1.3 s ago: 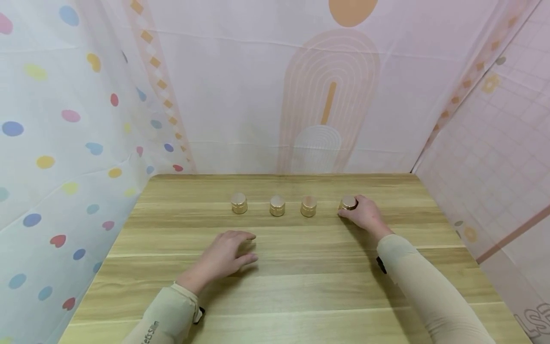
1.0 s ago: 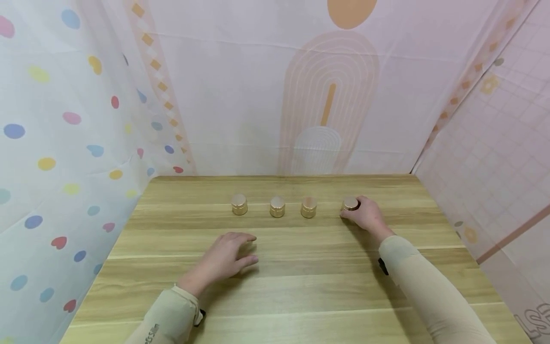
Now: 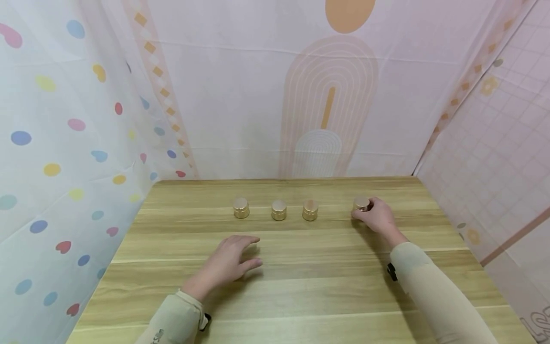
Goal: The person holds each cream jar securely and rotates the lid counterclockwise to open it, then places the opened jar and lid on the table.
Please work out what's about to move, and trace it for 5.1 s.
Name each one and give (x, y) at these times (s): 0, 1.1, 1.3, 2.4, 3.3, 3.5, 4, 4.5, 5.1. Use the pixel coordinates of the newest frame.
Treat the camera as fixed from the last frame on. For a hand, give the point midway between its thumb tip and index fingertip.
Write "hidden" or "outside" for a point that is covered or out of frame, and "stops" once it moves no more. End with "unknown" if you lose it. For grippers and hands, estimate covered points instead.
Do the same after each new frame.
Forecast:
small cream jar with gold lid: (362, 205) (360, 203) (359, 204) (355, 206) (350, 208) (348, 208) (343, 209) (338, 210) (330, 214)
right hand: (344, 211) (341, 208) (341, 208) (338, 211) (334, 215) (332, 215) (326, 217) (321, 218) (314, 222)

